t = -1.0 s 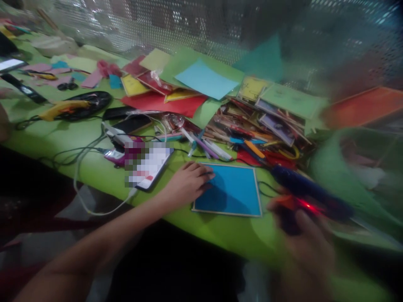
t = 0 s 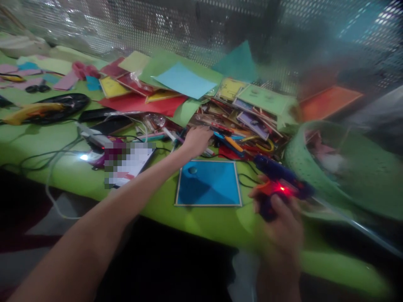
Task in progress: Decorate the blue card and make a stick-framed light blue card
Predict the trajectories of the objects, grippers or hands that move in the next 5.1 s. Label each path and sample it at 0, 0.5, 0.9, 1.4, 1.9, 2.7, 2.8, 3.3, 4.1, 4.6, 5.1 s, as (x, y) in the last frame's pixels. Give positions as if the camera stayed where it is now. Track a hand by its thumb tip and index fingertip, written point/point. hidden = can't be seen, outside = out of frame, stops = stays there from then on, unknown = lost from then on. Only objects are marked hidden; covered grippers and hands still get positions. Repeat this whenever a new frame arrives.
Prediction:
dark blue hot glue gun: (283, 180) (282, 177) (289, 190) (276, 196) (290, 203) (277, 207) (277, 207) (274, 201) (269, 201) stops
round googly eye: hidden hidden (214, 134) (210, 152) (211, 156) (215, 159) (215, 159) (215, 163) (201, 158) (204, 164) (204, 164)
left hand: (208, 141)/(211, 139) (209, 141)/(210, 142) (215, 136)/(215, 139) (210, 150)/(211, 154) (208, 154)/(211, 158) (211, 159)/(214, 162) (211, 159)/(214, 162) (213, 163)/(214, 165) (200, 160)/(208, 155) (199, 167)/(208, 162) (198, 165)/(208, 161)
right hand: (270, 194)/(264, 186) (271, 192)/(262, 183) (279, 200)/(275, 196) (277, 203)/(276, 209) (292, 205)/(287, 199) (285, 209)/(287, 219) (285, 211)/(287, 221) (279, 210)/(286, 212) (199, 160)/(209, 165) (205, 166)/(209, 173) (202, 165)/(209, 173)

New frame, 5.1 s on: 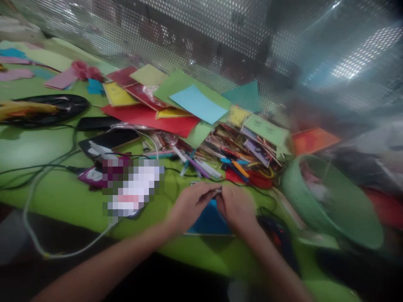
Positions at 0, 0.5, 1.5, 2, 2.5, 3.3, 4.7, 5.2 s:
right hand: (217, 192)/(221, 199) (218, 193)/(220, 200) (219, 190)/(221, 200) (219, 194)/(218, 200) (220, 193)/(219, 201) (221, 192)/(220, 202) (224, 193)/(228, 207) (226, 193)/(229, 205)

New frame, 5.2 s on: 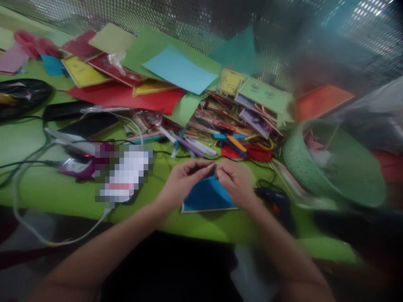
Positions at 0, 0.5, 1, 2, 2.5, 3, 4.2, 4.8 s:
dark blue hot glue gun: (277, 200) (277, 200) (277, 200) (277, 200) (280, 201) (281, 201) (255, 176) (250, 177)
right hand: (219, 170)/(223, 182) (219, 167)/(218, 178) (219, 169)/(221, 179) (302, 231)/(296, 224) (282, 212)/(294, 208) (280, 211)/(283, 200) (247, 188)/(240, 188) (241, 189)/(237, 193)

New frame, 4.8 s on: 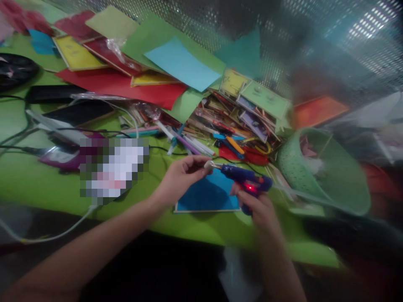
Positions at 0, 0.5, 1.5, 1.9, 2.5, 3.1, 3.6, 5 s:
dark blue hot glue gun: (247, 180) (247, 180) (246, 181) (245, 181) (245, 182) (265, 179) (283, 185) (289, 188)
round googly eye: (208, 167) (208, 167) (209, 168) (209, 168) (207, 165) (211, 164) (218, 170) (218, 173)
left hand: (211, 169)/(210, 161) (210, 169)/(209, 162) (211, 170)/(209, 163) (211, 169)/(209, 162) (210, 168)/(207, 161) (212, 164)/(209, 159) (217, 173)/(220, 172) (213, 172)/(218, 176)
right hand: (237, 191)/(232, 195) (236, 191)/(232, 193) (235, 192)/(233, 191) (234, 192)/(233, 193) (235, 192)/(234, 193) (255, 192)/(248, 194) (269, 197)/(260, 199) (275, 200)/(265, 199)

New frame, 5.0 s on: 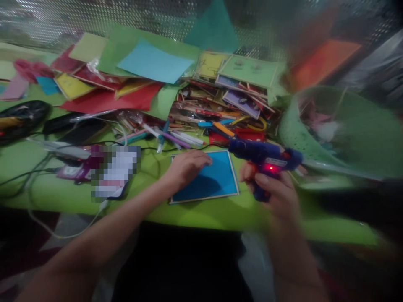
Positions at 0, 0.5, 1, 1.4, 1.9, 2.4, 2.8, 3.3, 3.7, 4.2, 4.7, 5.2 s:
dark blue hot glue gun: (266, 159) (266, 159) (294, 186) (269, 168) (276, 178) (274, 175) (272, 177) (266, 180) stops
small black craft piece: hidden hidden hidden hidden hidden (204, 126) (202, 138) (187, 144) (194, 149) stops
left hand: (203, 161)/(211, 165) (204, 162)/(210, 162) (198, 153)/(203, 148) (198, 151)/(202, 146) (202, 136)/(203, 134) (202, 136)/(206, 131) (208, 144)/(206, 135) (188, 150)/(188, 142) (191, 154)/(195, 147) stops
right hand: (253, 174)/(247, 177) (252, 171)/(248, 169) (280, 195)/(278, 193) (264, 179)/(263, 179) (272, 185)/(270, 183) (276, 190)/(281, 186) (253, 168)/(252, 171) (187, 146)/(200, 156) (194, 150)/(201, 161) (195, 151)/(200, 158) (193, 153)/(201, 157) (197, 154)/(200, 157)

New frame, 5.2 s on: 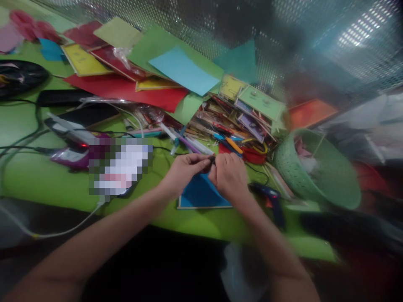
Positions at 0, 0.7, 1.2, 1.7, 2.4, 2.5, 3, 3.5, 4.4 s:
right hand: (213, 164)/(214, 167) (214, 163)/(215, 168) (214, 162)/(217, 171) (215, 162)/(217, 172) (217, 160)/(220, 172) (217, 160)/(221, 172) (216, 159)/(219, 170) (220, 163)/(223, 174) (220, 156)/(221, 167)

